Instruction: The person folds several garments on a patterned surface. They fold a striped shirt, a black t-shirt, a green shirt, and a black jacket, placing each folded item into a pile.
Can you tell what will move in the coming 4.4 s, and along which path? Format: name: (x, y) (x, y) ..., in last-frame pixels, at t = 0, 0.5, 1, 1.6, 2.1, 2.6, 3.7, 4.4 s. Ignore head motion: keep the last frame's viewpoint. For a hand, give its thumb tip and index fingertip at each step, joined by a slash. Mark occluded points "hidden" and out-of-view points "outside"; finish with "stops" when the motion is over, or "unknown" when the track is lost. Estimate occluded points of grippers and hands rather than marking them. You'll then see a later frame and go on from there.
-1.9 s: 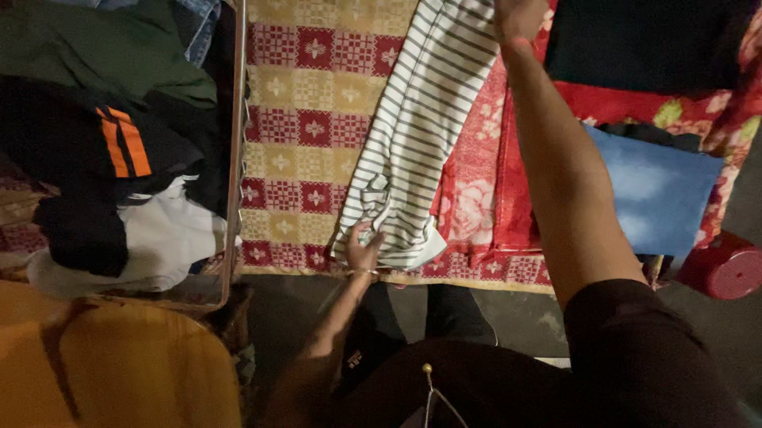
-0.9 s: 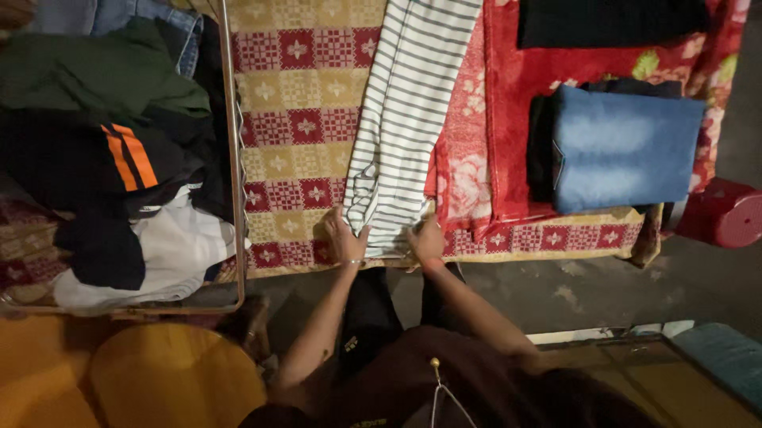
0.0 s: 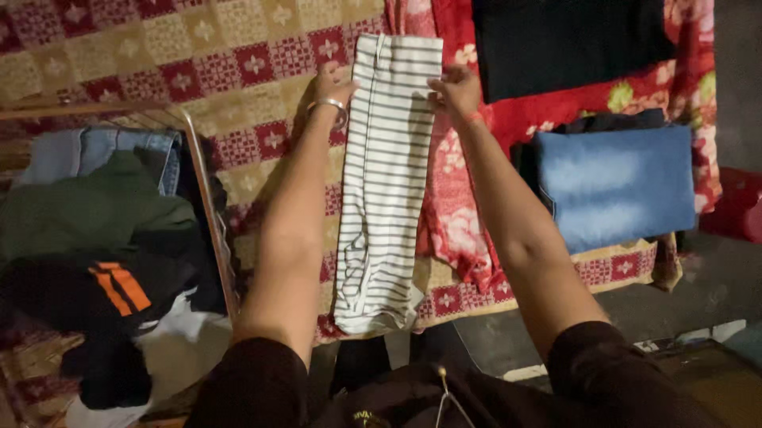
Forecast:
white striped polo shirt: (387, 184) (377, 210) (387, 239) (382, 299) (375, 312) (380, 319) (392, 249) (397, 288)
left hand: (359, 83)/(337, 62) (350, 128)/(353, 115) (345, 194)/(336, 177) (347, 273)/(346, 270) (346, 336)/(345, 326) (365, 311)/(369, 287) (379, 271)/(393, 255) (379, 269)/(402, 254)
right hand: (431, 80)/(439, 72) (425, 141)/(429, 137) (434, 203)/(438, 194) (418, 290)/(419, 282) (398, 339)/(407, 329) (396, 307)/(397, 283) (427, 402)/(473, 402) (450, 310)/(472, 274)

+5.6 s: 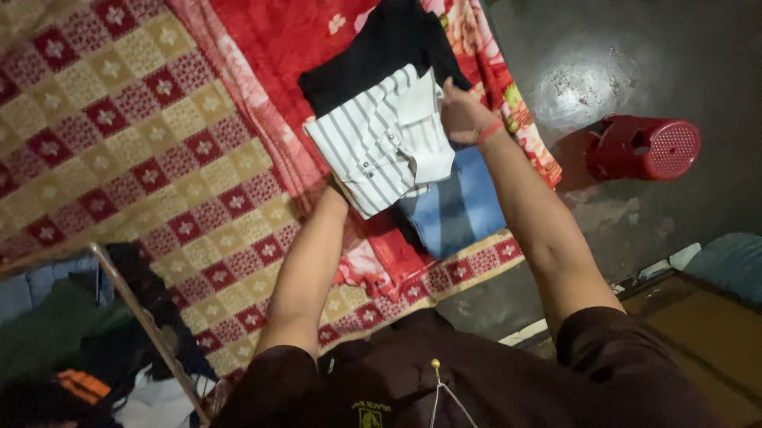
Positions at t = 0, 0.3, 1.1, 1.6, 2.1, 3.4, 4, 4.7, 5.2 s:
white striped polo shirt: (381, 139) (399, 100) (382, 74) stops
black t-shirt with orange print: (65, 395) (65, 395) (65, 395) (65, 395) (97, 412) (232, 371) (218, 301) (258, 342) (259, 216)
left hand: (345, 122)/(372, 121) (333, 91)/(363, 97) (301, 199)/(305, 194) (185, 310)/(175, 297) (115, 423)/outside (98, 391)/(94, 359) outside/(6, 287) (97, 288)/(86, 263) (300, 263)/(287, 250)
right hand: (438, 92)/(414, 86) (434, 87)/(430, 70) (358, 183)/(362, 172) (184, 313)/(186, 301) (108, 397)/(117, 379) (394, 338)/(391, 343) (406, 262)/(403, 264) (420, 308)/(425, 293) (414, 251)/(411, 251)

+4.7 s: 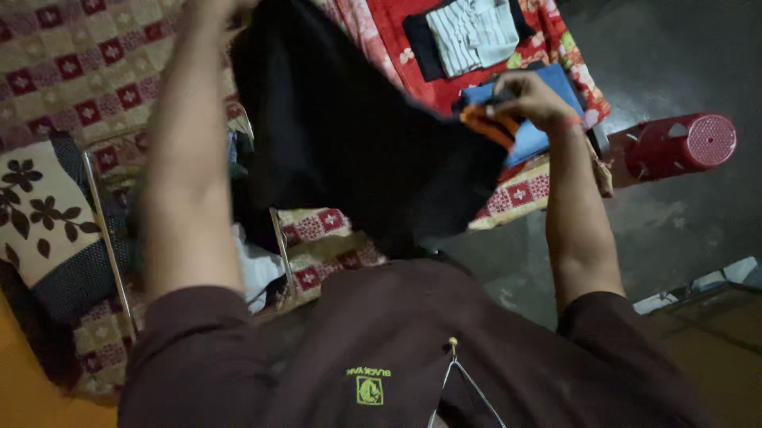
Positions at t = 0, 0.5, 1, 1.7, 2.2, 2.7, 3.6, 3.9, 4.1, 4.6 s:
black t-shirt with orange print: (363, 137) (341, 122) (344, 127) (369, 151) (374, 166) (372, 170) (368, 145) (369, 130) stops
left hand: (277, 53)/(275, 36) (366, 166)/(355, 158) (363, 203)/(371, 209) (391, 236)/(387, 241) (376, 248)/(376, 250) (362, 239)/(362, 237) (305, 168)/(296, 154) (293, 137)/(291, 133) (295, 127)/(294, 117) (286, 107)/(281, 103)
right hand: (493, 112)/(498, 98) (465, 160)/(462, 160) (423, 132)/(430, 135) (463, 154)/(469, 151) (433, 192)/(427, 204) (417, 219)/(420, 217) (412, 203)/(420, 208) (413, 199)/(416, 194) (418, 198)/(421, 193) (414, 211)/(422, 216)

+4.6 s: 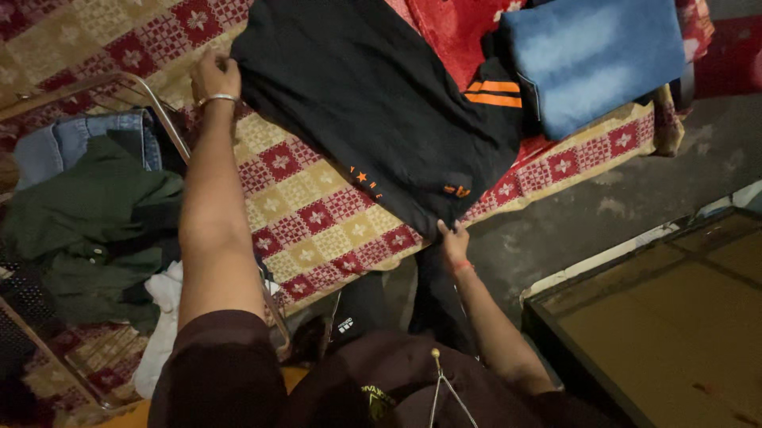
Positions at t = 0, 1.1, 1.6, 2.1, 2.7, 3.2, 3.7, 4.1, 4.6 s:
black t-shirt with orange print: (375, 101) hidden (363, 116) (355, 114) (353, 125) (345, 120) (349, 123) (318, 130) (317, 140)
right hand: (438, 214)/(448, 213) (489, 144)/(515, 138) (473, 132)/(480, 127) (477, 153)/(468, 145) (439, 171)/(437, 151) (444, 181)/(448, 170) (463, 195)/(468, 175) (422, 251)/(414, 233) (418, 251)/(414, 239)

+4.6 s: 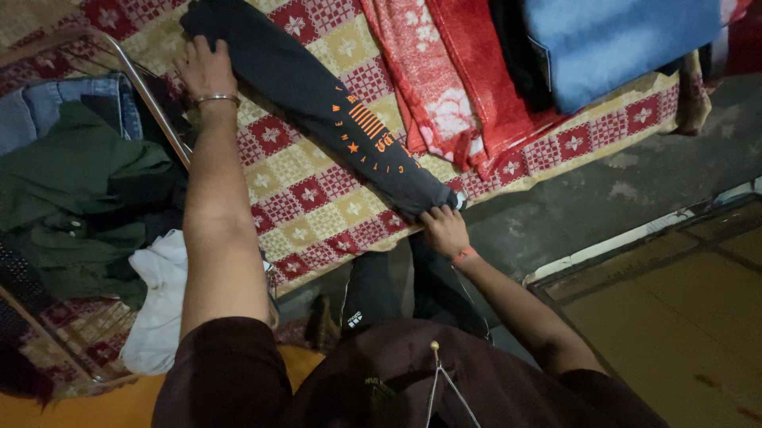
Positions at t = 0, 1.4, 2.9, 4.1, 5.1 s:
black t-shirt with orange print: (321, 109) (354, 117) (373, 66) (363, 63) (344, 88)
left hand: (219, 62)/(216, 44) (266, 41)/(213, 24) outside outside (424, 179)/(416, 194)
right hand: (427, 229)/(423, 217) (465, 213)/(467, 210) (530, 107)/(539, 99) (452, 168)/(447, 155) (458, 129)/(476, 109)

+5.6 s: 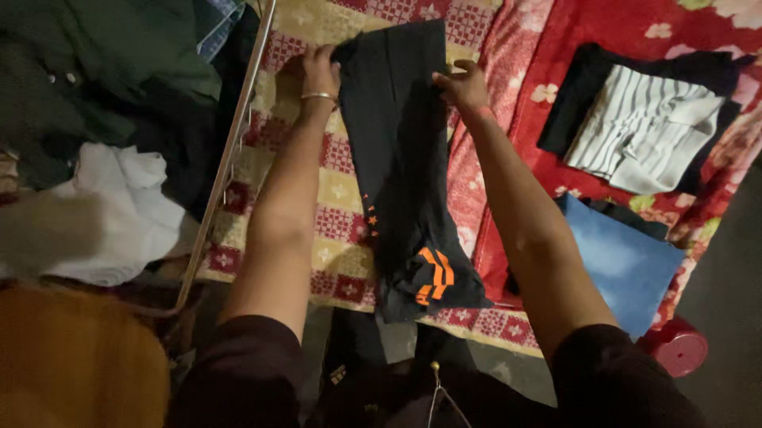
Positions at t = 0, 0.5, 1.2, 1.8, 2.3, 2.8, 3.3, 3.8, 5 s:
black t-shirt with orange print: (402, 169) (404, 162) (402, 161) (396, 160) (397, 159) (403, 140) (395, 183) (400, 172) (399, 217)
left hand: (336, 56)/(331, 38) (337, 34)/(331, 38) (339, 34)/(325, 40) (331, 15)/(325, 8) (342, 61)/(337, 37) (359, 15)/(358, 12) (366, 208)/(377, 185) (368, 107)/(337, 74) (385, 250)/(386, 224)
right hand: (437, 75)/(453, 64) (439, 37)/(450, 36) (440, 37)/(439, 34) (437, 32)/(438, 30) (432, 30)/(434, 22) unknown

